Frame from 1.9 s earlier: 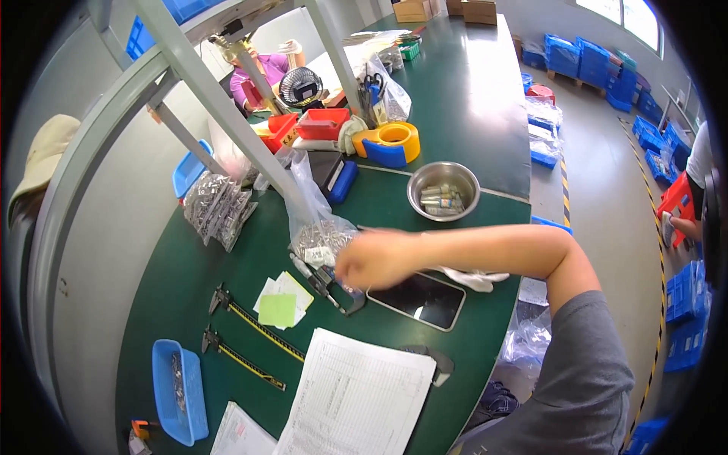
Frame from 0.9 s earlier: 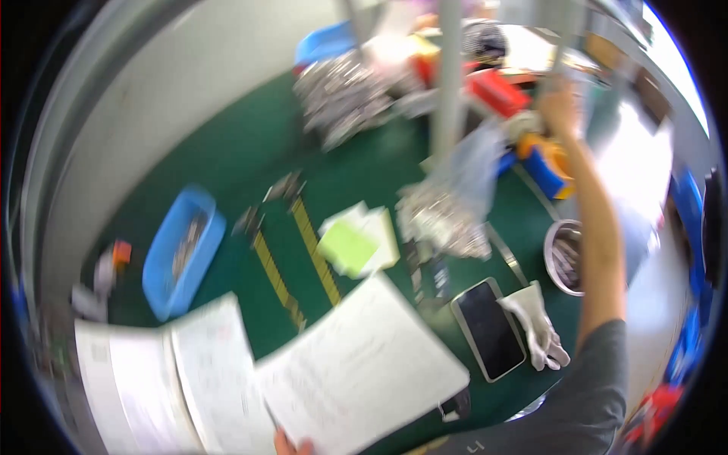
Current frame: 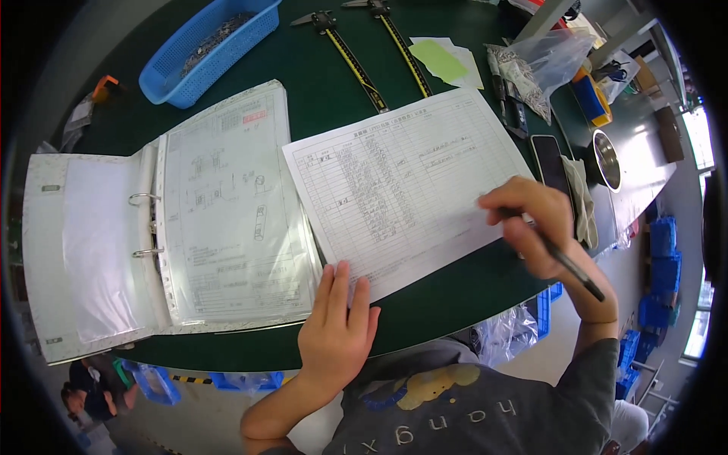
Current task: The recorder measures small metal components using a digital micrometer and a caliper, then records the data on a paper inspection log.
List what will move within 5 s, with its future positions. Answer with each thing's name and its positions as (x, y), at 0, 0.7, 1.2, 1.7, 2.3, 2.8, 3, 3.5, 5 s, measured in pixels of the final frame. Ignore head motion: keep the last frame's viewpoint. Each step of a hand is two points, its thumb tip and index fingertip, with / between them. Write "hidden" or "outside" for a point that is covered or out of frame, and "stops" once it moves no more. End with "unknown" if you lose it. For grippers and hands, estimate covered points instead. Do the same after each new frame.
paper inspection log sheet: (407, 188) (402, 189) (383, 191) stops
black pen: (555, 253) (474, 230) (412, 291) (413, 285) (411, 289) (408, 266) (411, 285) (408, 287) (410, 293)
left hand: (363, 309)/(355, 285) (379, 340)/(364, 295) (369, 315)/(372, 297) (379, 315)/(379, 296) (379, 316)/(379, 298) (377, 316)/(374, 300) (379, 316)/(379, 297) stops
right hand: (502, 218)/(489, 205) (418, 215)/(418, 221) (360, 280)/(382, 279) (366, 278)/(385, 276) (367, 279)/(387, 279) (366, 268)/(375, 259) (369, 280)/(381, 276) stops

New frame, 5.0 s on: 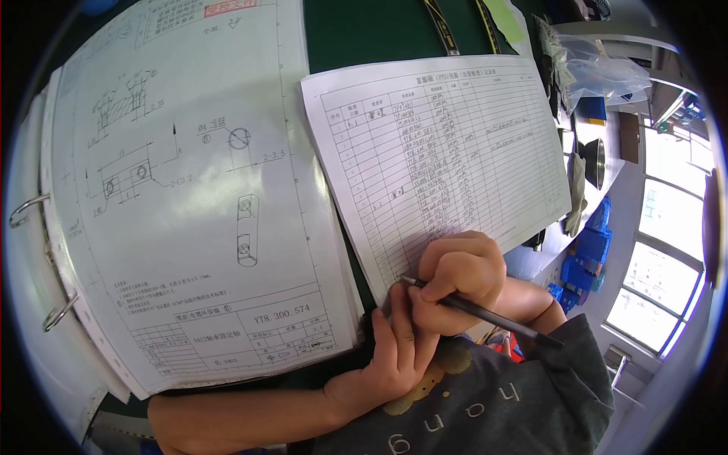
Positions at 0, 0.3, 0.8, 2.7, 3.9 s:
black pen: (482, 313) (487, 307) (484, 309) (491, 299) (491, 301)
left hand: (416, 321)/(415, 297) (416, 321)/(415, 297) (411, 320)/(409, 298) (420, 326)/(405, 312) (419, 327)/(404, 312)
right hand: (417, 290)/(437, 290) (421, 287)/(443, 286) (420, 286)/(445, 287) (425, 276)/(457, 282) (426, 279)/(459, 284)

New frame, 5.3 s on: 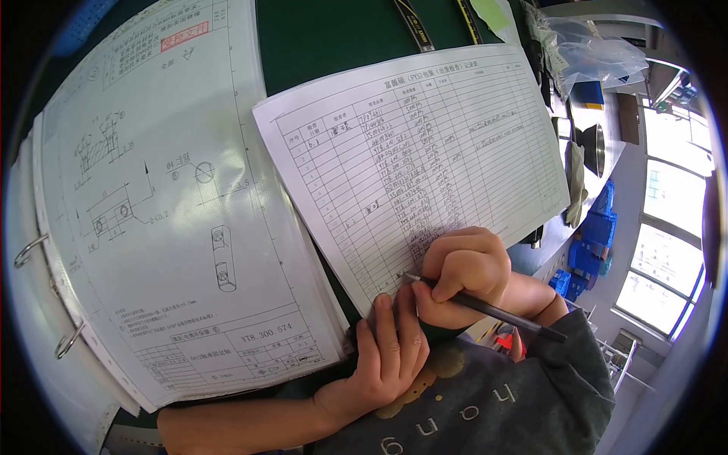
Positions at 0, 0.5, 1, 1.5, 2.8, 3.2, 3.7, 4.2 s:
black pen: hidden (485, 307) (487, 310) (524, 269) (508, 279) (502, 286) (497, 291) (499, 293)

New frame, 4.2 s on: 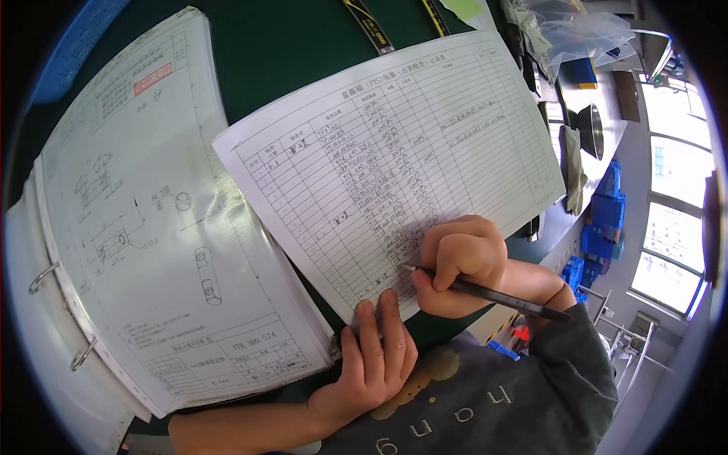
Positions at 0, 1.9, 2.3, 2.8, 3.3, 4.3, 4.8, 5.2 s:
black pen: (487, 293) (497, 288) (513, 263) (502, 274) (500, 275) (502, 253) (516, 220) (538, 46)
clear labeled bag of small metal parts: (557, 36) (557, 36) (557, 36) (557, 36) (557, 36) (557, 36) (557, 36) (536, 22)
left hand: (394, 330)/(387, 322) (390, 328)/(385, 323) (404, 327)/(391, 318) (389, 327)/(385, 321) (390, 330)/(381, 321) (376, 327)/(376, 320) (381, 342)/(370, 313) (391, 350)/(369, 306)
right hand: (416, 274)/(451, 280) (426, 265)/(462, 273) (447, 250)/(482, 256) (435, 258)/(472, 261) (430, 258)/(466, 265) (429, 255)/(458, 250) (493, 151)/(488, 154) (529, 32)/(538, 39)

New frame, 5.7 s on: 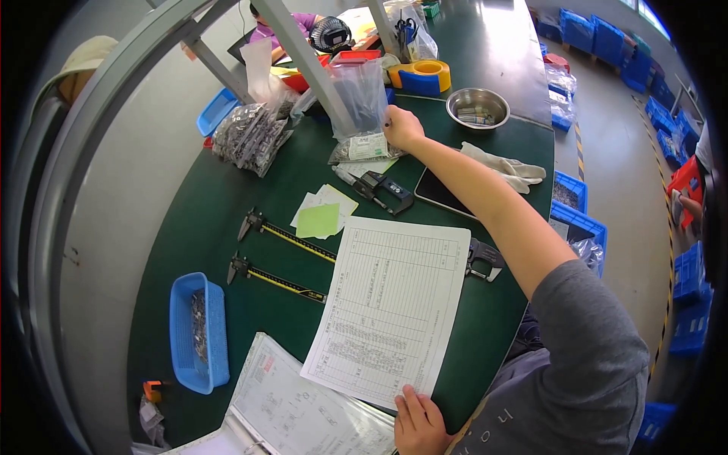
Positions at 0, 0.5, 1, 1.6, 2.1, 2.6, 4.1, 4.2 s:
black pen: (388, 123) (406, 119) (449, 129) (429, 321) (430, 330) (432, 339) (443, 315) (441, 308)
left hand: (445, 410)/(422, 397) (439, 409)/(420, 397) (434, 409)/(423, 396) (429, 410)/(424, 399) (428, 409)/(424, 400) (428, 409)/(424, 399) stops
right hand: (383, 125)/(387, 122) (383, 128)/(386, 125) (412, 112)/(406, 107) (390, 356)/(403, 363) (390, 359)/(402, 363) (395, 360)/(401, 357) (406, 334)/(398, 330) (409, 336)/(406, 329)

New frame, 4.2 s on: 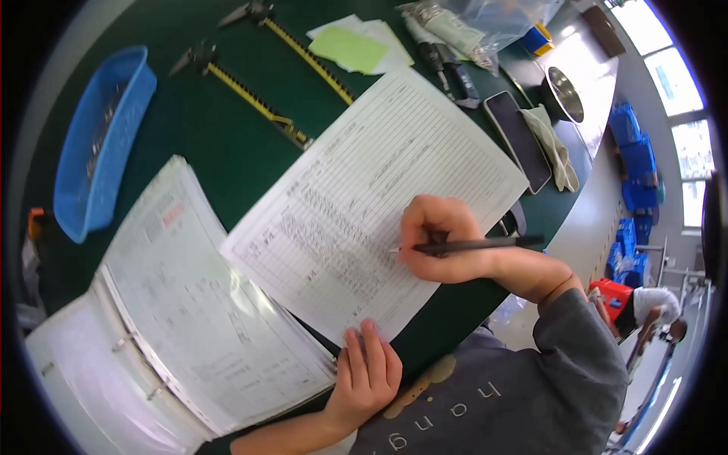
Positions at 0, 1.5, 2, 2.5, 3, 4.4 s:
paper inspection log sheet: (373, 207) (373, 207) (373, 207) (373, 207) (373, 207) outside
black pen: (469, 245) (472, 275) (474, 276) (479, 269) (495, 195) outside
right hand: (404, 258)/(409, 247) (410, 271)/(439, 270) (412, 269)/(441, 269) (414, 267)/(443, 266) (454, 156)/(454, 142) outside

